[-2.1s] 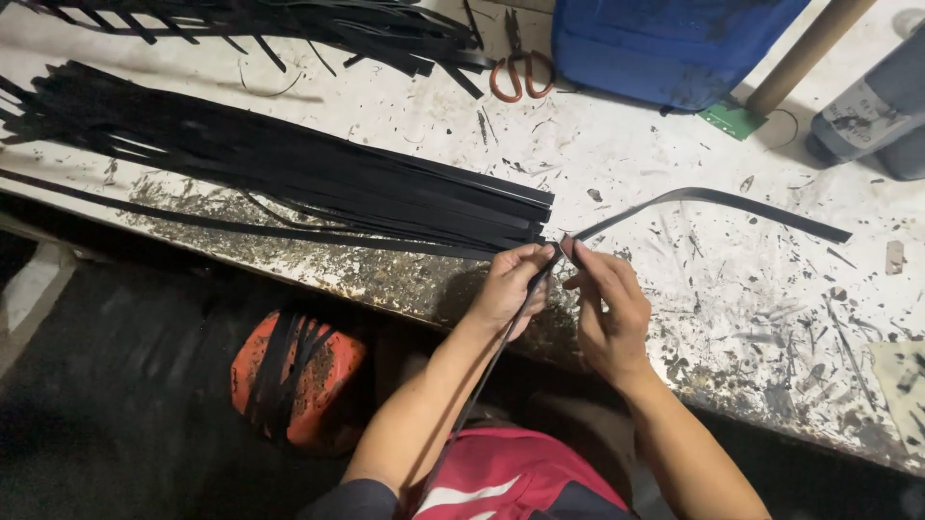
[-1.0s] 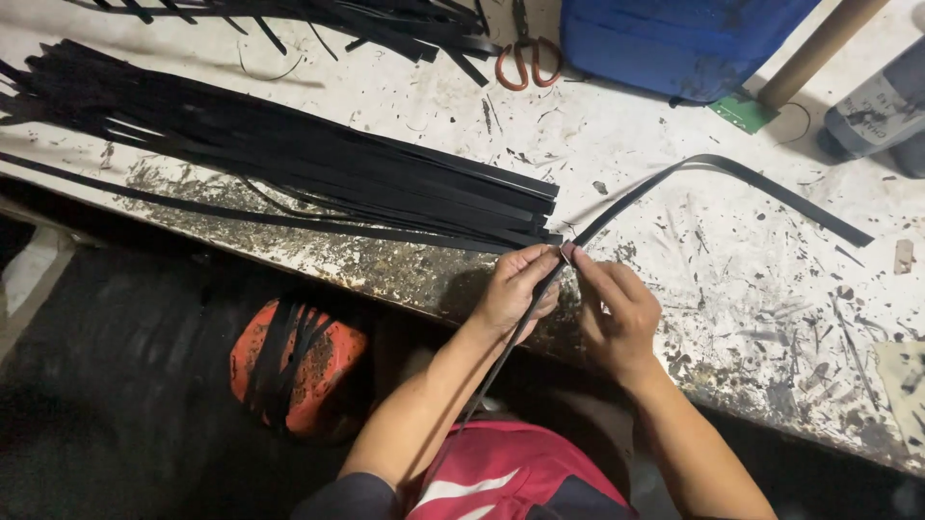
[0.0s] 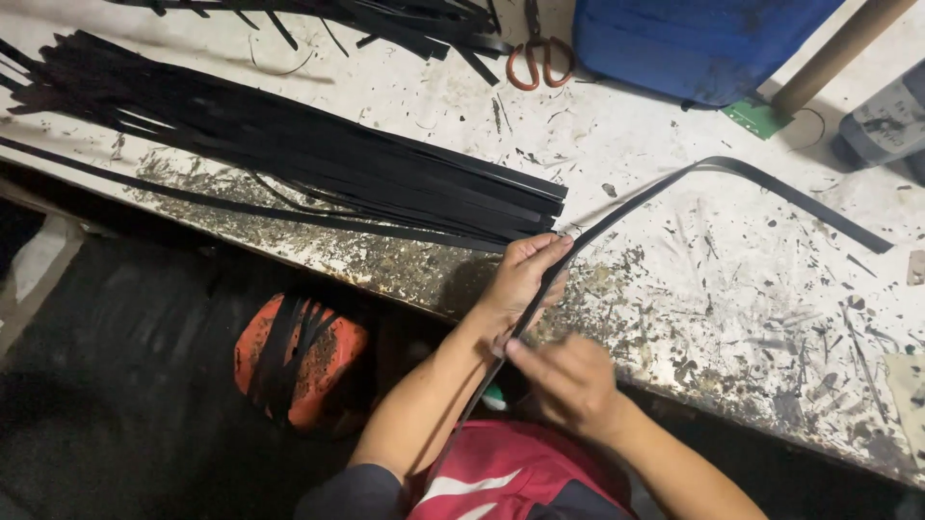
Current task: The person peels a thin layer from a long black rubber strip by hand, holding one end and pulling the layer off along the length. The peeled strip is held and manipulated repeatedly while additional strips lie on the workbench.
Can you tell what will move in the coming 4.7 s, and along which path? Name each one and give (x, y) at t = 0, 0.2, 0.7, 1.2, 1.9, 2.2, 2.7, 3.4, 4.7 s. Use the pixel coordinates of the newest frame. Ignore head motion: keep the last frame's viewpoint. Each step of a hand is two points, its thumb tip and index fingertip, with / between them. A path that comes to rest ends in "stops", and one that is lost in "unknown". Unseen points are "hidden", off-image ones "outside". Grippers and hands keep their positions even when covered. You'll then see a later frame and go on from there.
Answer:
long black rubber strip: (559, 266) (561, 270) (561, 271) (563, 267) (565, 258) (568, 260) (568, 262) (570, 261) (612, 239)
small folded reddish-brown sandpaper piece: (504, 344) (545, 296) (524, 329) (506, 346) (522, 318) (489, 367) (501, 354) (508, 355) (638, 160)
left hand: (565, 245)/(566, 262) (569, 251)/(570, 262) (569, 250)/(574, 263) (578, 243)/(573, 264) (574, 244)/(579, 255) (575, 242)/(572, 263) (575, 245)/(582, 256) (577, 244)/(583, 258) (589, 261)/(587, 280)
right hand: (533, 362)/(517, 346) (575, 318)/(560, 300) (561, 345)/(540, 331) (533, 372)/(508, 355) (551, 334)/(538, 316) (523, 395)/(500, 366) (532, 378)/(511, 358) (537, 387)/(519, 355) (645, 186)/(644, 159)

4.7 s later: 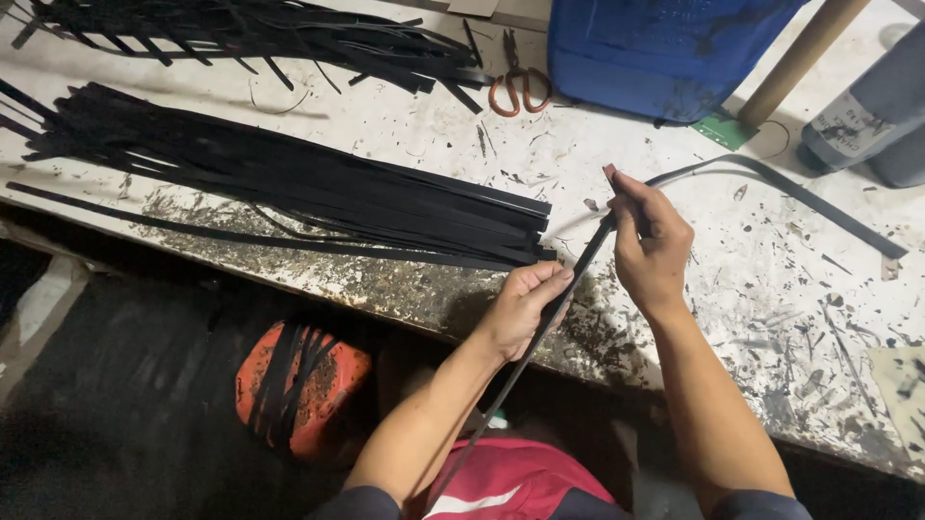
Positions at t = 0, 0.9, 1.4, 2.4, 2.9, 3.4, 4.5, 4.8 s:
long black rubber strip: (593, 248) (599, 235) (595, 235) (596, 234) (594, 232) (594, 232) stops
small folded reddish-brown sandpaper piece: (610, 173) (565, 265) (487, 365) (522, 334) (481, 393) (529, 320) (508, 342) (538, 295)
left hand: (573, 270)/(572, 289) (571, 252)/(570, 273) (563, 253)/(572, 264) (568, 248)/(566, 268) (564, 246)/(561, 267) stops
right hand: (619, 197)/(615, 172) (579, 284)/(566, 268) (518, 390)/(497, 364) (555, 362)/(536, 337) (508, 405)/(486, 392) (545, 349)/(536, 323) (541, 365)/(519, 339) (558, 321)/(545, 294)

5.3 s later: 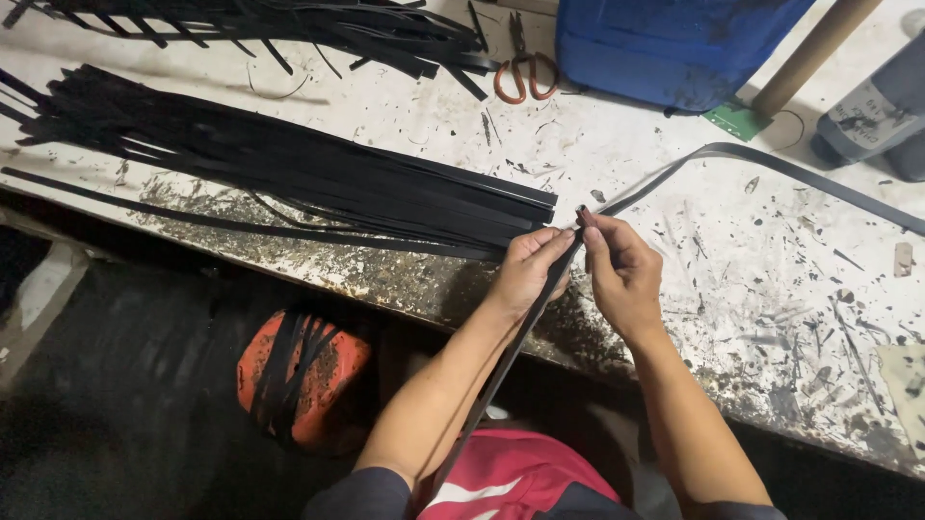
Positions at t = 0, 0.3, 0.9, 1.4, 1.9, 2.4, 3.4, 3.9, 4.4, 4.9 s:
long black rubber strip: (614, 209) (633, 184) (634, 181) (641, 186) (642, 199) (645, 212) (662, 225) (652, 221) (651, 226) (655, 241)
small folded reddish-brown sandpaper piece: (584, 217) (613, 181) (584, 239) (507, 343) (511, 348) (543, 311) (572, 269) (504, 359) (485, 383) (528, 334)
left hand: (576, 230)/(573, 254) (567, 257)/(562, 281) (562, 244)/(560, 268) (560, 249)/(564, 270) (563, 251)/(569, 270) (568, 249)/(571, 270) (573, 249)/(569, 271) (558, 249)/(563, 267) stops
right hand: (591, 230)/(580, 219) (619, 189)/(609, 184) (587, 256)/(586, 236) (540, 363)/(517, 344) (539, 359)/(516, 345) (564, 332)/(548, 316) (582, 289)/(576, 277) (536, 376)/(514, 361) (510, 405)/(493, 381) (554, 349)/(540, 337)

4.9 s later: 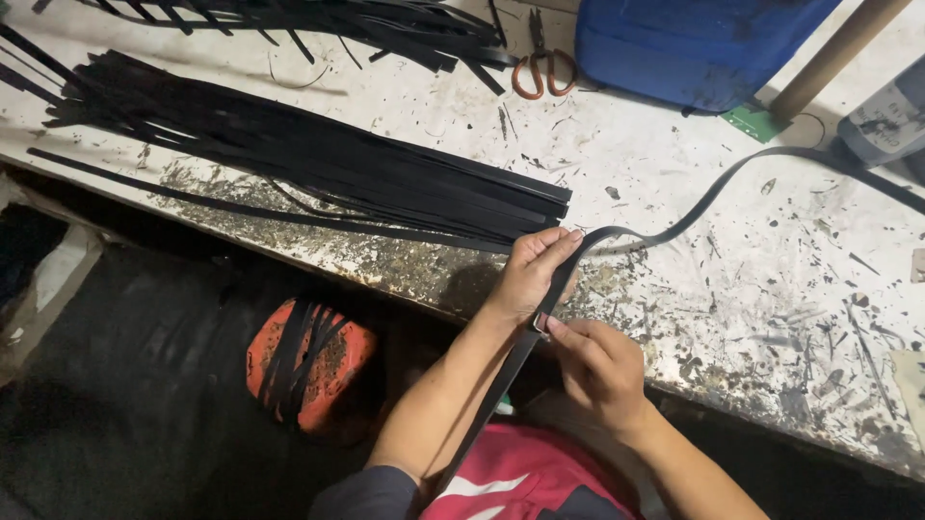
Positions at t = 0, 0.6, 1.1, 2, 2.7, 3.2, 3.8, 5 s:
long black rubber strip: (671, 234) (676, 237) (678, 232) (682, 230) (682, 218) (666, 224) (662, 219) (661, 216)
small folded reddish-brown sandpaper piece: (541, 322) (561, 298) (502, 363) (562, 264) (602, 203) (551, 262) (523, 299) (522, 267)
left hand: (577, 239)/(576, 261) (585, 236)/(582, 261) (584, 236)/(582, 258) (586, 215)/(586, 235) (543, 264)/(554, 283) (540, 278)/(546, 294) (537, 263)/(540, 279) (524, 273)/(530, 278)
right hand: (566, 339)/(553, 325) (567, 314)/(562, 299) (527, 373)/(506, 360) (553, 282)/(569, 256) (601, 216)/(616, 189) (563, 280)/(555, 267) (541, 326)/(528, 313) (542, 293)/(529, 268)

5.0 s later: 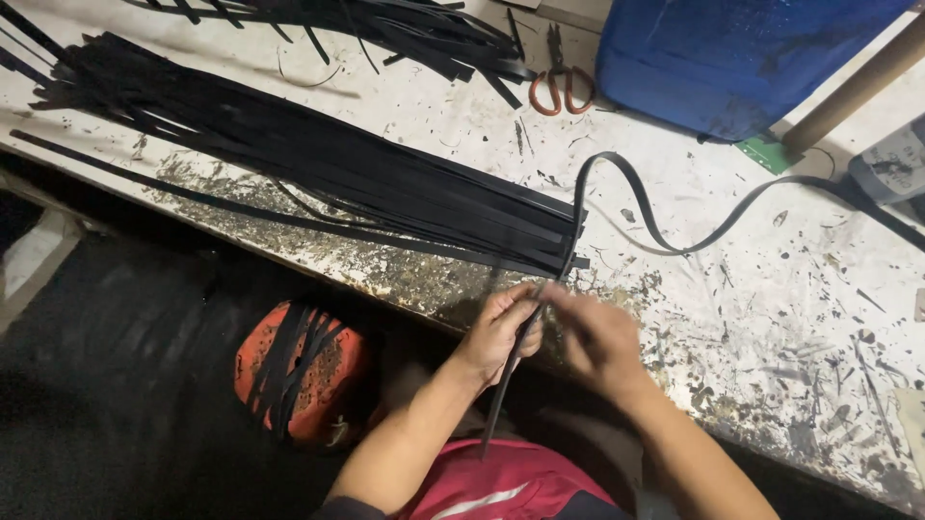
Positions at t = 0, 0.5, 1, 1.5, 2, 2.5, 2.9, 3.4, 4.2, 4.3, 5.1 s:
long black rubber strip: (689, 250) (684, 241) (686, 227) (691, 218) (684, 214) (679, 205) (676, 203) (676, 199) (673, 195) (676, 194) (684, 194)
small folded reddish-brown sandpaper piece: (543, 292) (574, 271) (561, 280) (535, 315) (523, 337) (578, 277) (568, 280) (589, 272) (557, 300) (545, 316) (591, 260)
left hand: (544, 297)/(551, 304) (551, 300)/(552, 319) (555, 287)/(556, 300) (551, 300)/(555, 316) (549, 302)/(542, 328) (560, 303)/(559, 321) (557, 291)/(560, 308) (552, 300)/(548, 322) (554, 292)/(558, 310) (554, 291)/(555, 309) (556, 294)/(547, 315)
right hand: (563, 319)/(551, 294) (589, 297)/(577, 270) (569, 295)/(557, 285) (554, 344)/(544, 315) (545, 362)/(527, 338) (591, 293)/(578, 276) (575, 287)/(563, 279) (594, 290)/(590, 269) (569, 320)/(561, 309) (559, 333)/(548, 321) (603, 272)/(593, 257)

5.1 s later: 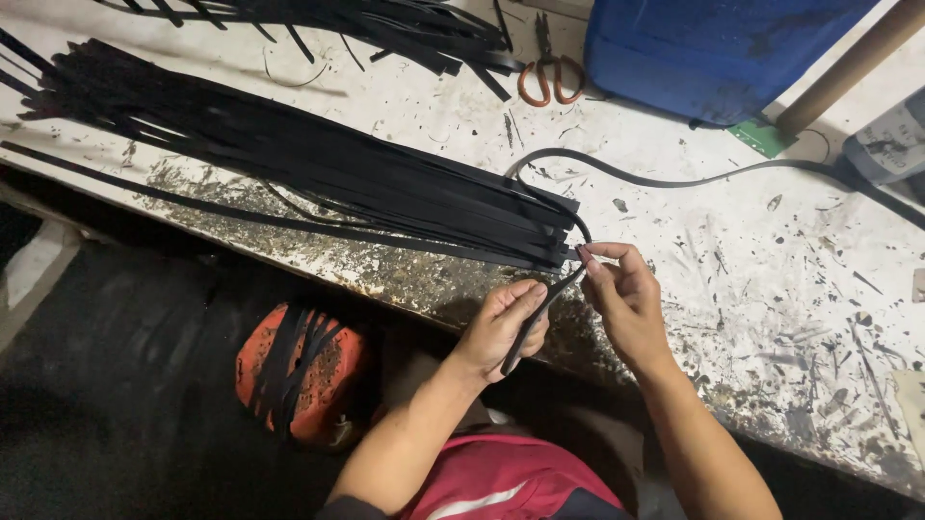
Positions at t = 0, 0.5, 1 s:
small folded reddish-brown sandpaper piece: (582, 253) (562, 280) (534, 335)
right hand: (594, 264)/(585, 250) (570, 289)/(556, 271) (545, 348)/(535, 330)

